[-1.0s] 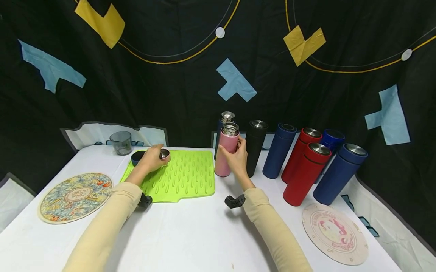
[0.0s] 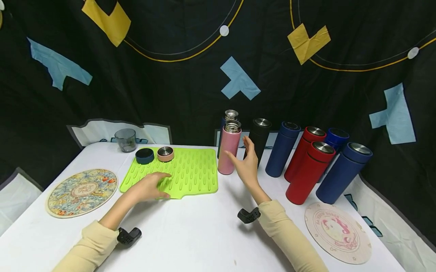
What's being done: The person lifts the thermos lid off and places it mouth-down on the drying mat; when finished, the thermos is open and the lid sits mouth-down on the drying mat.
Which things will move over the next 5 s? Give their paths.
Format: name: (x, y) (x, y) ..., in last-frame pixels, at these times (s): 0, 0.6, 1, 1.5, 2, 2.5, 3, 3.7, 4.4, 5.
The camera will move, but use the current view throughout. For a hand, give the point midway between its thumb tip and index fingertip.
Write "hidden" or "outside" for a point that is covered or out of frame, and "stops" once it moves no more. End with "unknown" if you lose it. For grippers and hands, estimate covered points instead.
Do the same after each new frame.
black thermos body: (258, 147) (258, 147) (255, 148) (256, 150) (259, 150) (251, 152) (232, 162) (231, 169) (233, 167) (235, 163)
black thermos lid: (262, 125) (262, 125) (261, 124) (263, 125) (270, 120) (256, 119) (212, 146) (200, 166) (199, 164) (201, 157)
left hand: (166, 185) (166, 187) (166, 187) (165, 185) (179, 165) (195, 147) (202, 154) (199, 169) (198, 167) (203, 157)
right hand: (231, 144) (255, 143) (252, 142) (252, 143) (256, 141) (247, 142) (223, 162) (218, 170) (219, 167) (222, 163)

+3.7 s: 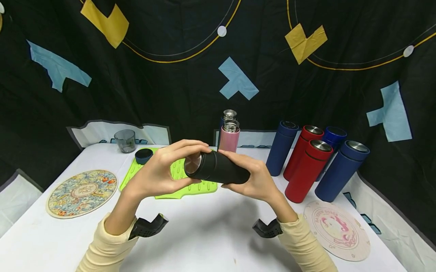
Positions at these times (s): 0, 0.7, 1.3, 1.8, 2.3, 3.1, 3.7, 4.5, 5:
black thermos body: (229, 168) (231, 166) (233, 162) (232, 171) (232, 167) (233, 166) (236, 162) stops
left hand: (198, 168) (196, 166) (201, 157) (200, 167) (199, 159) (200, 164) (201, 158) (203, 158) (203, 162)
right hand: (217, 169) (218, 166) (220, 162) (220, 172) (219, 169) (221, 167) (223, 163) stops

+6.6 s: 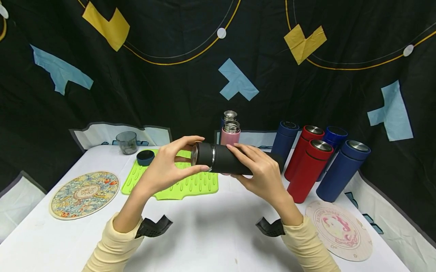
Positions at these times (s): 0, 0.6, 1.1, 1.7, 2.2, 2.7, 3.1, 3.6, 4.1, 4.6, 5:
black thermos lid: (202, 155) (201, 158) (195, 147) (189, 145) (184, 147) (183, 150) (185, 152) (188, 154) (187, 154) (186, 154) (183, 153)
left hand: (200, 155) (199, 158) (192, 147) (187, 146) (182, 147) (182, 149) (183, 151) (185, 153) (184, 152) (183, 155) (182, 165)
right hand: (225, 161) (225, 163) (229, 158) (230, 158) (228, 159) (226, 159) (225, 159) (227, 156) (226, 157) (230, 161) (239, 167)

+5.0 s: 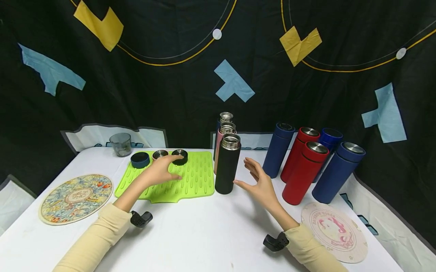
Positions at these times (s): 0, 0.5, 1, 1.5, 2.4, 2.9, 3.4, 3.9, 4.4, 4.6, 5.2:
red thermos body: (303, 177) (303, 177) (303, 177) (303, 177) (297, 179) (271, 186) (239, 181) (226, 176) (234, 178) stops
red thermos lid: (316, 151) (316, 151) (316, 151) (316, 151) (309, 153) (277, 156) (236, 151) (202, 167) (205, 173) stops
left hand: (178, 167) (164, 187) (156, 192) (155, 193) (163, 182) (188, 177) (203, 167) (203, 170) (206, 175) stops
right hand: (235, 169) (258, 177) (298, 177) (307, 168) (297, 171) (269, 177) (237, 171) (217, 176) (222, 178) stops

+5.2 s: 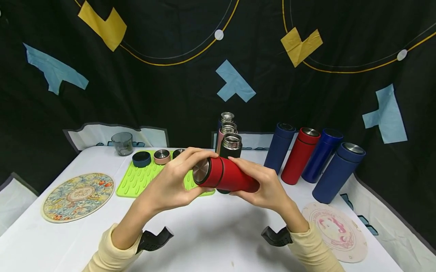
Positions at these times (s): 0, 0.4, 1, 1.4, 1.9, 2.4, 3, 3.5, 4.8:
right hand: (225, 176) (227, 175) (229, 176) (232, 179) (230, 177) (230, 177) (230, 176) (231, 178) (235, 176)

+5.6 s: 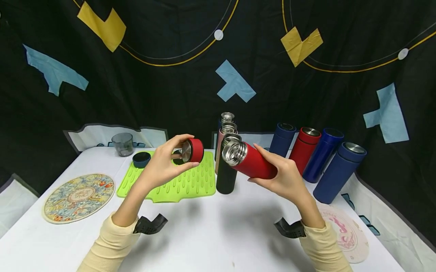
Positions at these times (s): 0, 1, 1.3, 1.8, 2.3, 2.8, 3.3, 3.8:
red thermos body: (251, 160) (263, 147) (258, 143) (251, 141) (248, 141) stops
red thermos lid: (192, 151) (197, 151) (202, 155) (204, 157) stops
left hand: (190, 152) (195, 151) (199, 154) (201, 156) (200, 156) (200, 155) (195, 160) (185, 175)
right hand: (246, 163) (257, 143) (253, 139) (248, 134) (243, 135) (242, 135) (244, 139) (253, 145)

